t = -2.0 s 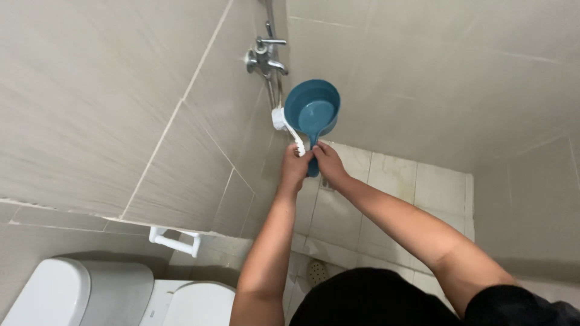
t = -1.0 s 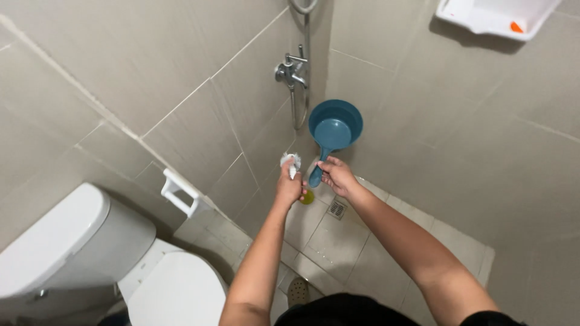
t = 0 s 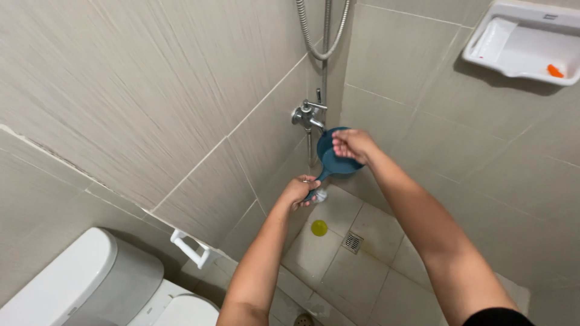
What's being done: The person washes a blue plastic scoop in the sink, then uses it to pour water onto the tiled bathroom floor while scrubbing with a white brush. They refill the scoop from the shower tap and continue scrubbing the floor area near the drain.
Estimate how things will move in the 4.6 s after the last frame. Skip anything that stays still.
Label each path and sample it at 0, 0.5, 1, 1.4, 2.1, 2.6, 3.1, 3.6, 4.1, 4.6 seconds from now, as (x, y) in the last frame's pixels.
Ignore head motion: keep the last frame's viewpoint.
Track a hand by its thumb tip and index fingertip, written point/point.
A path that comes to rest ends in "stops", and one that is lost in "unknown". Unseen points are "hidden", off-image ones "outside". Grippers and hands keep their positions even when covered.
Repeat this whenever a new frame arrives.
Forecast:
white scrub brush: (316, 193) (313, 186) (313, 190) (313, 186) (319, 179) (304, 181) (311, 186) (303, 168) (314, 176) (318, 182)
left hand: (321, 183)/(317, 182) (315, 173)/(314, 172) (307, 166)/(311, 172) (308, 171)/(307, 171) (315, 170)/(314, 169) (317, 180)/(317, 177) (321, 182)/(322, 181) (314, 166)/(311, 163) (322, 179)/(320, 170) (324, 183)/(322, 174)
right hand: (334, 132)/(332, 139) (327, 110)/(325, 116) (328, 108)/(332, 111) (326, 107)/(330, 108) (330, 89)/(330, 90) (356, 154)/(361, 160) (325, 169)/(321, 171) (323, 181)/(321, 184) stops

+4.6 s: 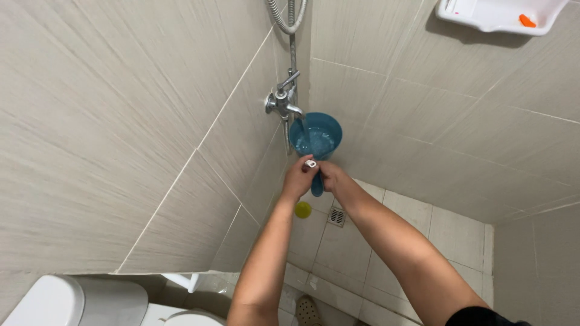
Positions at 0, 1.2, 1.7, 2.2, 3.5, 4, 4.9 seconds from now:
blue plastic scoop: (315, 139) (315, 135) (320, 138) (322, 138) (326, 146) stops
white scrub brush: (310, 164) (312, 162) (310, 162) (313, 165) (321, 178) stops
left hand: (318, 165)/(313, 155) (308, 166)/(315, 156) (309, 158)/(307, 151) (310, 151)/(308, 145) (304, 158)/(304, 152) (302, 153)/(303, 147) (302, 152)/(303, 146)
right hand: (307, 161)/(305, 167) (304, 150)/(301, 157) (309, 153)/(305, 157) (313, 155)/(312, 154) (320, 172)/(322, 172) (320, 168)/(321, 168) (318, 169)/(319, 167)

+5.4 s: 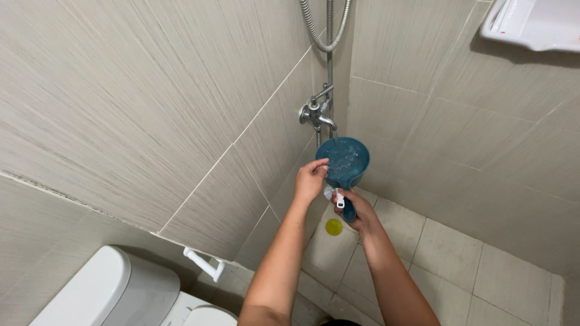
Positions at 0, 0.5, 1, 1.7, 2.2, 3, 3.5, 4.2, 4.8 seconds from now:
blue plastic scoop: (343, 164) (345, 159) (343, 156) (346, 160) (349, 169) (322, 215) (297, 271) outside outside
white scrub brush: (337, 197) (339, 193) (339, 190) (341, 196) (348, 207) (333, 268) (333, 312) outside outside
chrome tap lever: (323, 92) (323, 92) (323, 92) (325, 103) (308, 115) (308, 115) hidden hidden hidden
left hand: (326, 168)/(328, 160) (329, 129)/(333, 127) (331, 110)/(332, 107) (342, 118)/(333, 103) (328, 177)/(317, 172) (307, 230)/(306, 228) (283, 294)/(283, 287) outside outside
right hand: (336, 189)/(338, 186) (339, 187)/(341, 184) (339, 183)/(343, 181) (341, 189)/(346, 188) (346, 199)/(348, 197) (329, 263)/(329, 256) (312, 323)/(314, 308) outside outside

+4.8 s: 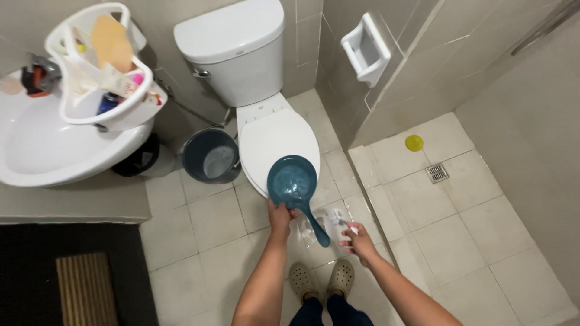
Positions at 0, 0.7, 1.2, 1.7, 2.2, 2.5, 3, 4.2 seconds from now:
blue plastic scoop: (294, 185) (291, 174) (289, 171) (293, 169) stops
white scrub brush: (344, 224) (339, 191) (351, 199) (361, 204) (380, 213) (401, 220) (403, 213) (417, 182)
left hand: (283, 202)/(277, 194) (284, 184)/(276, 178) (287, 181)/(280, 178) (329, 187)/(329, 187) (373, 220)/(375, 213) (397, 233)/(401, 225) (411, 230)/(413, 221) (411, 203)/(400, 198)
right hand: (348, 228)/(349, 224) (346, 198)/(350, 197) (357, 206)/(357, 207) (368, 211)/(370, 210) (391, 227)/(391, 218) (403, 228)/(402, 217) (411, 224)/(409, 211) (413, 206)/(417, 195)

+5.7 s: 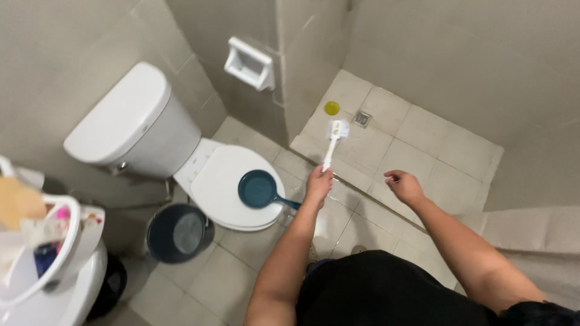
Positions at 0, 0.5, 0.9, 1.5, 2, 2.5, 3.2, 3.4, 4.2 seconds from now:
blue plastic scoop: (259, 190) (259, 190) (259, 190) (259, 190) (259, 190) (259, 190) (257, 200) (259, 198) (281, 200)
white scrub brush: (333, 145) (383, 145) (421, 145) (436, 134) (419, 135) (363, 155) (303, 166) (301, 164) (310, 163)
left hand: (330, 170)/(329, 165) (373, 168)/(372, 164) (409, 164)/(406, 160) (433, 159)/(427, 156) (418, 164)/(411, 162) (359, 180)/(356, 177) (298, 189)/(296, 186) (296, 188)/(294, 185) (302, 188)/(300, 185)
right hand: (388, 181)/(385, 175) (484, 208)/(480, 208) (507, 208)/(501, 212) (469, 169)/(465, 169) (437, 164)/(434, 163) (357, 181)/(352, 184) (288, 211)/(291, 215) (289, 212)/(292, 214) (299, 225)/(301, 229)

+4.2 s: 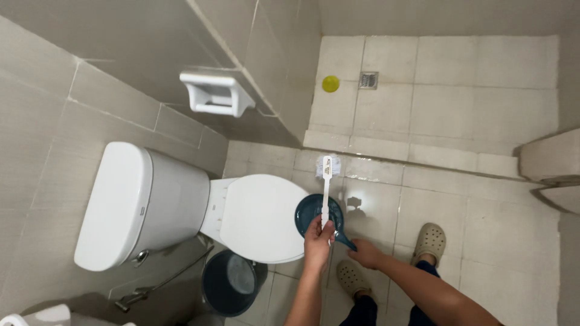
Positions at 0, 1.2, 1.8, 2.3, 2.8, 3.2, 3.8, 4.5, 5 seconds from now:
blue plastic scoop: (317, 216) (527, 103) (484, 67) outside outside (476, 10) (448, 38) (386, 53) (344, 54)
white scrub brush: (326, 187) (465, 85) (431, 53) outside outside outside (368, 25) (311, 48) (279, 53)
left hand: (330, 222)/(326, 216) (468, 110)/(464, 111) (437, 64)/(436, 71) outside outside (403, 12)/(397, 14) (370, 44)/(367, 51) (322, 71)/(315, 72) (285, 78)/(281, 80)
right hand: (346, 251)/(350, 253) outside (535, 92)/(533, 95) (504, 3)/(502, 8) (500, 1)/(498, 4) (495, 17)/(494, 20) (478, 53)/(475, 54) (427, 59)/(424, 61) (371, 55)/(371, 58)

